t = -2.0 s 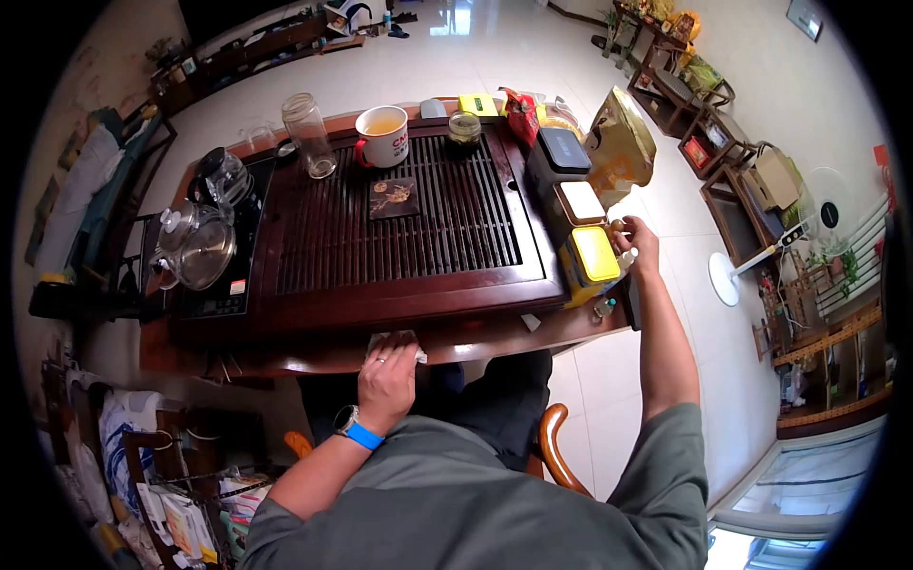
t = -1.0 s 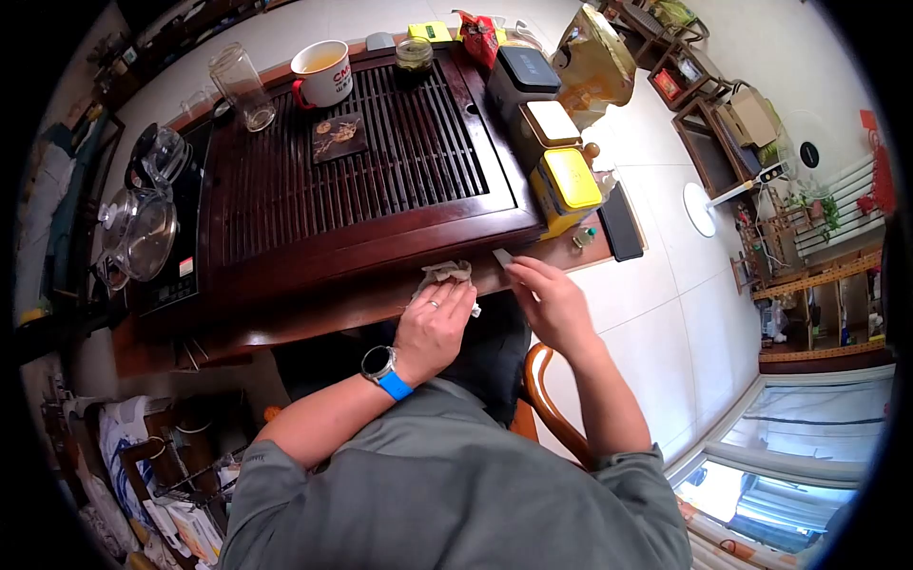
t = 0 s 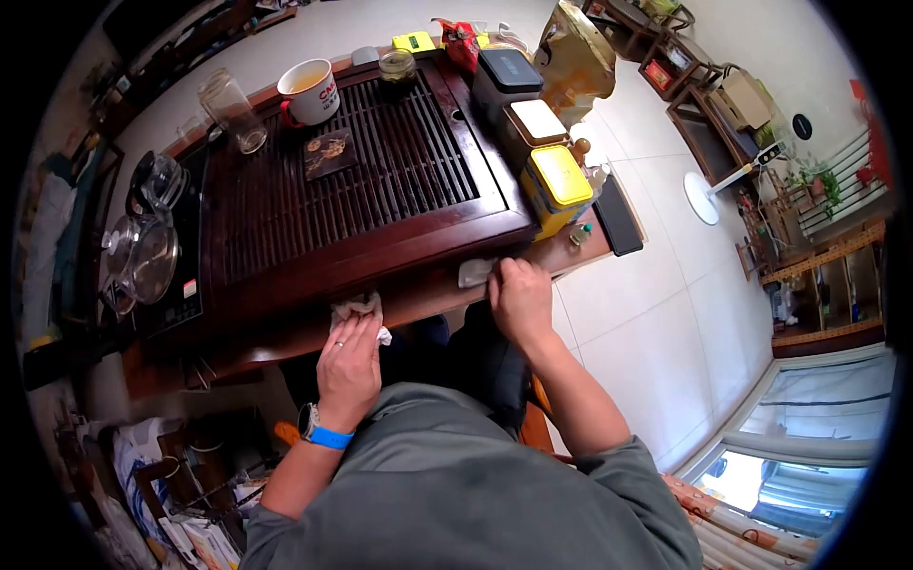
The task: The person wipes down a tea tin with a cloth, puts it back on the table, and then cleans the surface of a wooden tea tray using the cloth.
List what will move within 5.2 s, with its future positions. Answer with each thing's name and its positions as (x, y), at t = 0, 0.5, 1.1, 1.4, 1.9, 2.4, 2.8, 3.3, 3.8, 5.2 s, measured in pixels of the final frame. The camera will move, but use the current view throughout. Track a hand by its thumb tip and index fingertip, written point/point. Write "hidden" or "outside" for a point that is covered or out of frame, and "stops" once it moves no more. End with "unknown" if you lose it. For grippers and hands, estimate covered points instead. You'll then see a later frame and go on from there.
white wiping cloth: (359, 311) (450, 291) (517, 266) (468, 288) (351, 320) (269, 340) (228, 354) (157, 383) (137, 375) (171, 339)
small white tissue: (476, 272) (533, 343) (519, 379) (518, 376) (512, 358) (449, 225) (394, 186) (409, 178) stops
left hand: (375, 341)/(378, 315) (464, 333)/(475, 309) (521, 303)/(532, 283) (468, 323)/(482, 306) (360, 352)/(369, 329) (281, 361)/(284, 340) (233, 374)/(231, 354) (148, 395)/(140, 381) (146, 378)/(141, 370) (193, 358)/(181, 332)
right hand: (492, 277)/(500, 274) (540, 344)/(543, 339) (526, 380)/(521, 378) (525, 375)/(521, 374) (521, 358)/(514, 354) (466, 216)/(460, 210) (410, 180)/(408, 173) (423, 179)/(420, 170) stops

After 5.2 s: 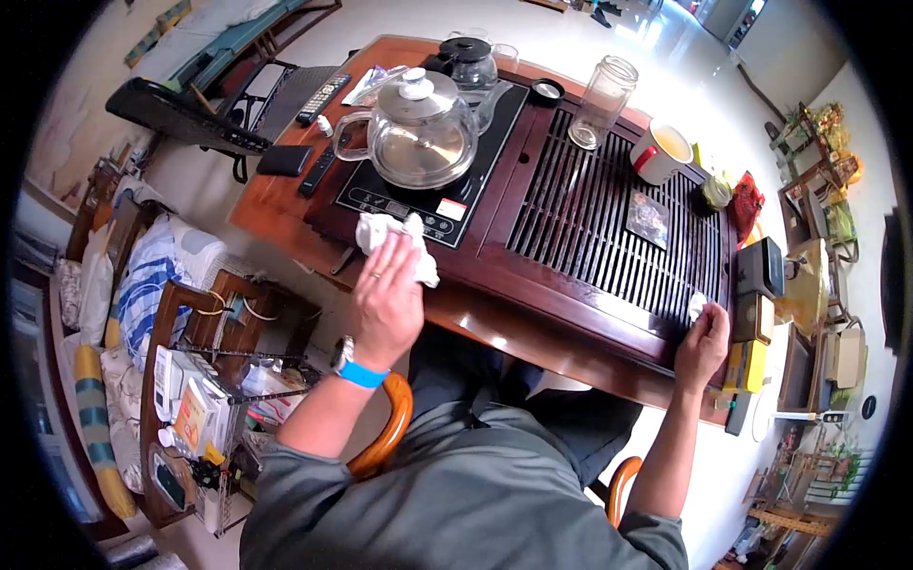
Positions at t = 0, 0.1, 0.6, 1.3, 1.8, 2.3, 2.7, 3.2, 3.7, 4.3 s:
white wiping cloth: (395, 239) (430, 250) (497, 221) (535, 132) (540, 134) (530, 229) (534, 251) stops
small white tissue: (696, 305) (697, 306) (697, 307) (697, 306) (700, 303) (711, 318) (696, 408) (686, 454) (696, 448) (707, 411)
left hand: (408, 279)/(418, 245) (444, 291)/(456, 259) (517, 258)/(527, 229) (548, 153)/(555, 137) (545, 157)/(560, 147) (521, 262)/(548, 243) (520, 284)/(549, 261) (514, 276)/(542, 257) (521, 277)/(545, 255) (525, 277)/(552, 254)
right hand: (706, 314)/(708, 307) (705, 315)/(707, 308) (708, 313)/(708, 309) (707, 315)/(708, 309) (709, 312)/(713, 304) (720, 320)/(728, 304) (698, 408)/(703, 399) (685, 456)/(692, 443) (697, 452)/(700, 444) (704, 420)/(708, 416)

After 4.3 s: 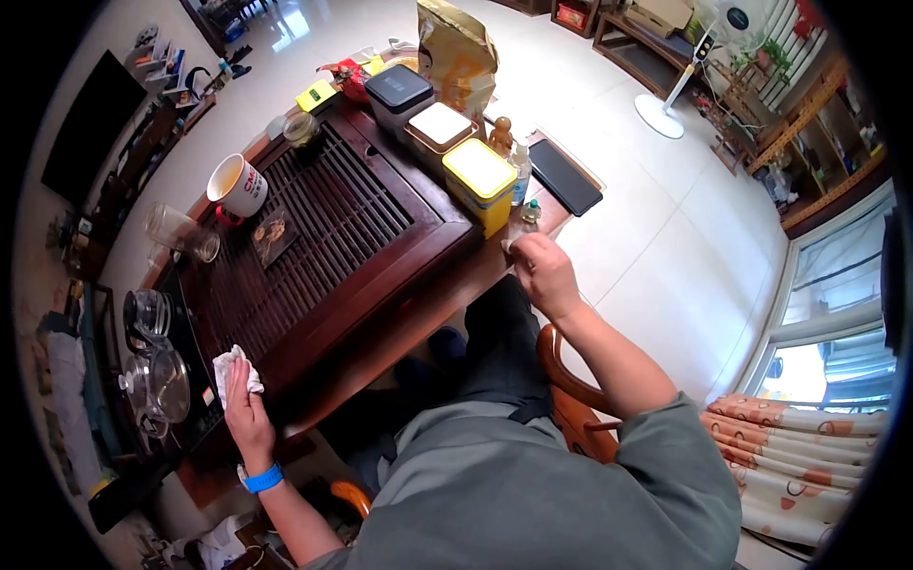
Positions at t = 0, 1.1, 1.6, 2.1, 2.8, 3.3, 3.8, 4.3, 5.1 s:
white wiping cloth: (235, 370) (229, 376) (229, 375) (237, 369) (256, 352) (251, 351) (246, 355) (265, 339) (252, 351)
small white tissue: (508, 248) (400, 333) hidden hidden (504, 377) (573, 307) hidden hidden hidden
left hand: (248, 391)/(243, 360) (251, 390)/(241, 360) (249, 390)/(241, 360) (247, 390)/(243, 360) (261, 361)/(257, 337) (257, 363)/(252, 338) (256, 362)/(251, 342) (279, 334)/(274, 320) (265, 367)/(255, 345)
right hand: (518, 257)/(515, 250) (413, 335)/(407, 323) outside (433, 452)/(416, 450) (503, 369)/(504, 366) (576, 295)/(574, 304) (593, 263)/(589, 275) (544, 160)/(537, 170) (575, 304)/(572, 309)

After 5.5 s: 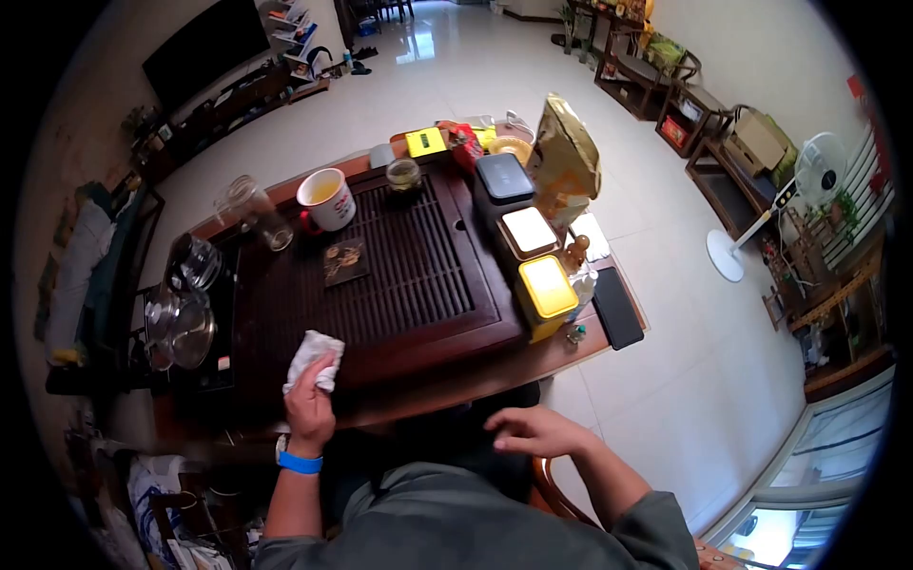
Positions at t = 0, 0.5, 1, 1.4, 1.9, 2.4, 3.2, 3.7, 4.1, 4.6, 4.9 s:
white wiping cloth: (315, 359) (355, 415) (355, 370) (351, 340) (346, 294) (358, 329) (398, 240) (397, 220) (410, 288) (417, 291) (420, 291)
left hand: (317, 384)/(330, 355) (323, 382)/(340, 379) (309, 370)/(311, 348) (284, 372)/(279, 365) (297, 377)/(285, 369) (300, 383)/(286, 370) (306, 384)/(287, 367) (309, 388)/(287, 369) (304, 372)/(290, 359) (414, 193)/(379, 150) (423, 190)/(391, 147)
right hand: (498, 447)/(489, 427) (369, 403)/(366, 393) (381, 330)/(390, 323) (351, 379)/(344, 339) (344, 322)/(348, 289) (368, 332)/(369, 321) (383, 279)/(395, 239) (382, 254)/(396, 218) (395, 331)/(412, 285) (389, 341)/(412, 293) (388, 341)/(409, 295)

